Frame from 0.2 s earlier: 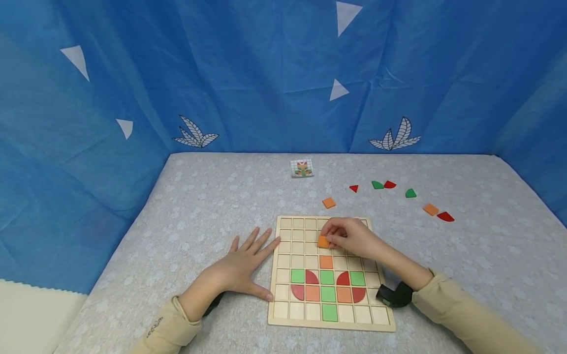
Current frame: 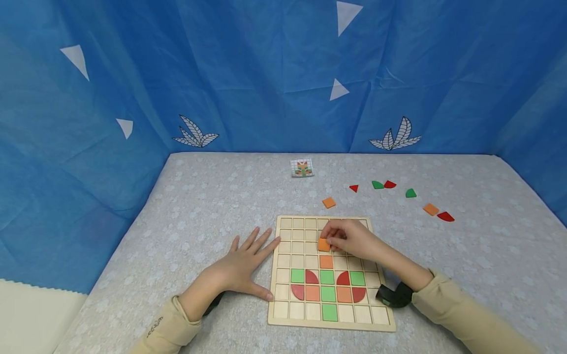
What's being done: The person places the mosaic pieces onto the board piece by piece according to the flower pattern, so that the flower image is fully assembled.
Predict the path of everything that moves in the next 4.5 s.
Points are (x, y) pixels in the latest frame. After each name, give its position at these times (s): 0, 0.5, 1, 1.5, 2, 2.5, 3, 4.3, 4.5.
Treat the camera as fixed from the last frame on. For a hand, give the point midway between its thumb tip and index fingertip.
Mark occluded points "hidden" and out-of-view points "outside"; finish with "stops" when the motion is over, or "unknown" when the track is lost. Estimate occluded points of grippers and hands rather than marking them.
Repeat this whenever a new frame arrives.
orange square tile: (330, 203) (330, 203) (330, 203) (329, 204) (330, 205) (331, 204) (328, 206) (312, 246) (311, 246)
right hand: (324, 243) (324, 245) (333, 207) (330, 202) (331, 203) (332, 204) (330, 204) (311, 242) (314, 236)

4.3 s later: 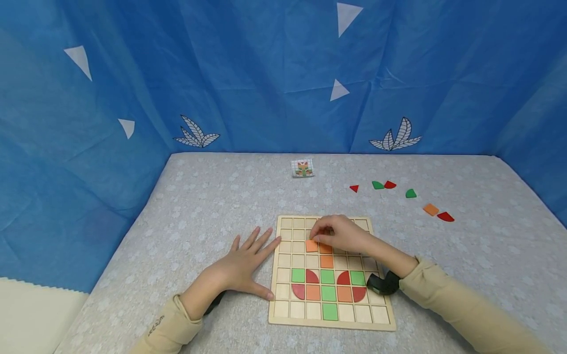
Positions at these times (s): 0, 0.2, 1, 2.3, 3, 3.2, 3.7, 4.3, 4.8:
orange square tile: (431, 209) (431, 209) (431, 209) (424, 206) (376, 212) (363, 219) (340, 243) (339, 247) (339, 248)
right hand: (312, 242) (314, 235) (433, 196) (427, 202) (380, 209) (367, 216) (343, 238) (341, 244) (350, 230)

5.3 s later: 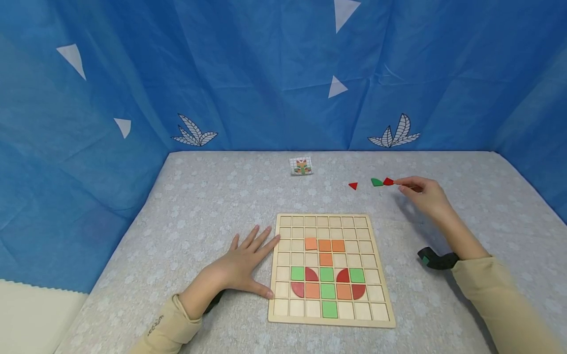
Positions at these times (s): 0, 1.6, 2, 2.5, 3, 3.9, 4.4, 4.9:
green quarter-circle tile: hidden (403, 190) (374, 195) (327, 226) (309, 235) (314, 243) (312, 252) (312, 259)
right hand: (399, 184) (405, 188) (377, 192) (329, 226) (309, 234) (314, 242) (313, 250) (310, 257)

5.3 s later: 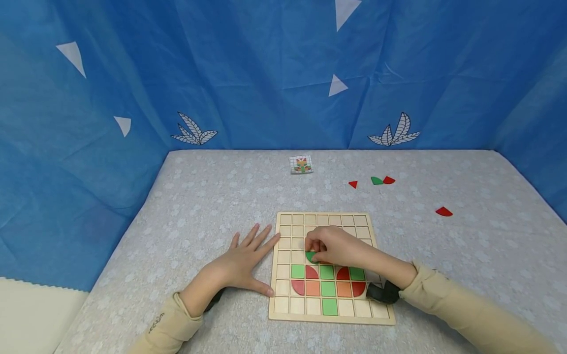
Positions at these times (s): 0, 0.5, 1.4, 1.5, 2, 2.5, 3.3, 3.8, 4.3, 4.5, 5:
green quarter-circle tile: (377, 181) (377, 181) (377, 181) (377, 181) (376, 180) (376, 180) (365, 199) (352, 219) (345, 239) (344, 245) (340, 254)
right hand: (310, 260) (312, 260) (368, 177) (376, 175) (379, 180) (379, 182) (367, 195) (358, 218) (352, 237) (350, 243) (344, 253)

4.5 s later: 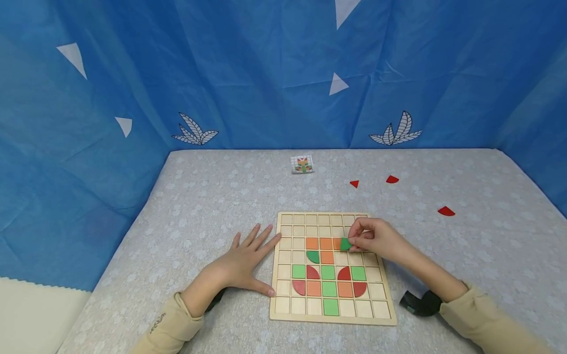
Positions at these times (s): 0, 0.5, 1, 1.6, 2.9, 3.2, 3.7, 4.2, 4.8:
green quarter-circle tile: (345, 245) (341, 254) stops
right hand: (351, 243) (345, 253) (344, 256) (342, 255) (449, 202) (445, 207) (448, 210) stops

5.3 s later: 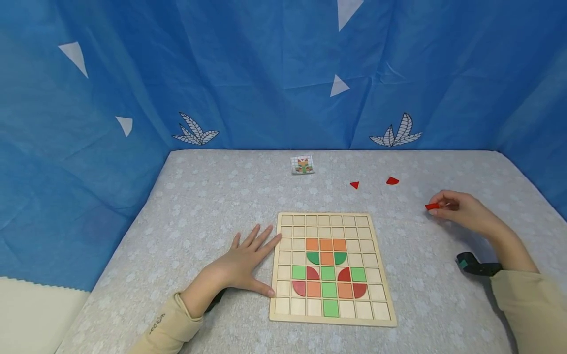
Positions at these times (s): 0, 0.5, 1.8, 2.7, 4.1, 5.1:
red quarter-circle tile: (432, 206) (387, 204) (344, 217) (339, 228) (339, 233) (339, 233)
right hand: (432, 210) (388, 208) (344, 222) (339, 225) (377, 181) (393, 180)

